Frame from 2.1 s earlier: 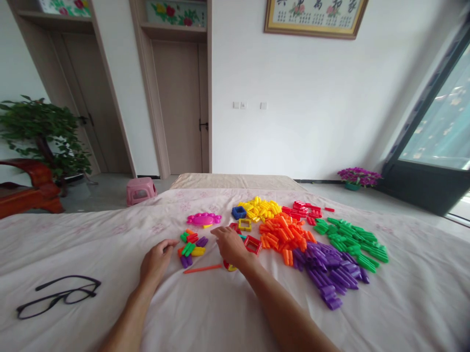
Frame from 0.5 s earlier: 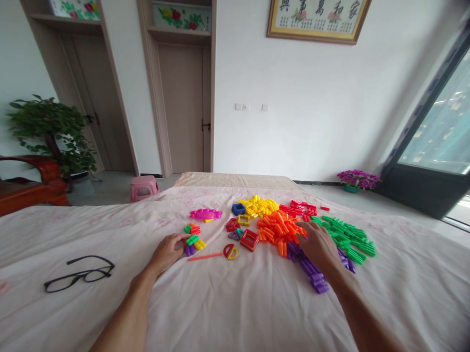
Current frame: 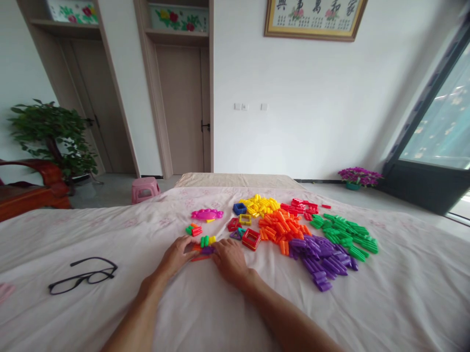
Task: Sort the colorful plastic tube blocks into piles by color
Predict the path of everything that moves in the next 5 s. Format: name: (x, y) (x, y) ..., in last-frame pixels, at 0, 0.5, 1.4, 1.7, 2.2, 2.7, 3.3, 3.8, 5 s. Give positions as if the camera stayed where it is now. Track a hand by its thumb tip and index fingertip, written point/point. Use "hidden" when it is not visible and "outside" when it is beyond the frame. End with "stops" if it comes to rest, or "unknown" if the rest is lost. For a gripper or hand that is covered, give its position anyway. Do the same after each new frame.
purple tube block: (207, 250) (214, 246) (288, 219) hidden hidden hidden hidden hidden hidden
green tube block: (205, 241) (205, 241) (205, 241) (205, 241) (205, 241) (205, 241) (205, 241) (201, 238) (331, 216)
wide orange tube block: (196, 247) (205, 248) (207, 262) stops
left hand: (198, 251)/(200, 244) (203, 245)/(204, 245) (184, 239)/(187, 238) (184, 239)/(187, 238) (184, 240)/(187, 239) (185, 239)/(187, 239) (185, 239)/(189, 237) (185, 234)/(189, 234) (185, 235)/(187, 235)
right hand: (213, 255)/(211, 251) (214, 249)/(213, 249) (287, 221)/(285, 217) (309, 234)/(307, 230) (323, 238)/(317, 238) (328, 244)/(321, 249) (242, 252)/(234, 248) (200, 241)/(200, 238) (331, 220)/(330, 211)

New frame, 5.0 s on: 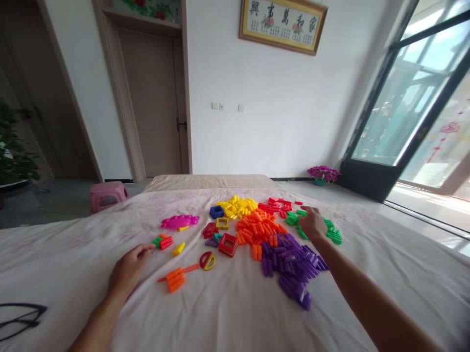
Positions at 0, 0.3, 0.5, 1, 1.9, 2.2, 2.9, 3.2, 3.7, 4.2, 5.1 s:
yellow tube block: (178, 249) (178, 249) (178, 249) (180, 248) (180, 229) (180, 224) (178, 237) (175, 240) hidden hidden hidden
small yellow tube block: (183, 229) (183, 229) (183, 229) (183, 229) (183, 229) (180, 226) (178, 240) (175, 242) hidden hidden hidden
red tube block: (166, 242) (166, 242) (166, 242) (166, 242) (166, 242) (166, 242) (166, 242) (166, 242) (166, 242) (166, 242) (244, 204)
left hand: (149, 249)/(153, 249) (147, 249)/(153, 247) (147, 249)/(153, 247) (147, 250)/(153, 248) (146, 250)/(154, 247) (146, 249)/(154, 247) (148, 249)/(154, 248) (147, 250)/(154, 248) (147, 250)/(154, 248) (133, 249)/(138, 246) (138, 250)/(142, 250)
right hand: (301, 216)/(300, 207) (242, 219)/(234, 216) (192, 240)/(189, 235) (182, 253)/(179, 243) (196, 232)/(193, 232) (182, 229)/(183, 221) (183, 232)/(183, 228) (176, 239)/(177, 234) (222, 206)/(222, 204) (179, 233)/(175, 226) (243, 204)/(242, 203)

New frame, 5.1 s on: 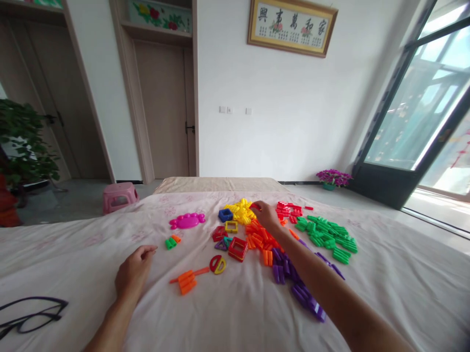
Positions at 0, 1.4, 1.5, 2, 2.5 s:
small orange tube block: (176, 239) (213, 231) hidden hidden hidden
right hand: (253, 208)/(252, 206) (215, 235)/(210, 232) (228, 228)/(223, 224) (201, 257)/(195, 253) (187, 284)/(182, 275)

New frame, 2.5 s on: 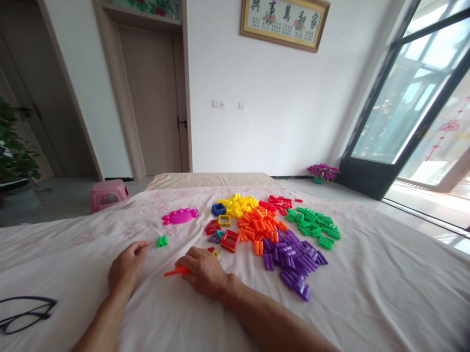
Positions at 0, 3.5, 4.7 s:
small green tube block: (162, 241) (162, 241) (236, 217)
right hand: (181, 276)/(176, 267) (273, 216)/(271, 215) (237, 220)/(230, 214)

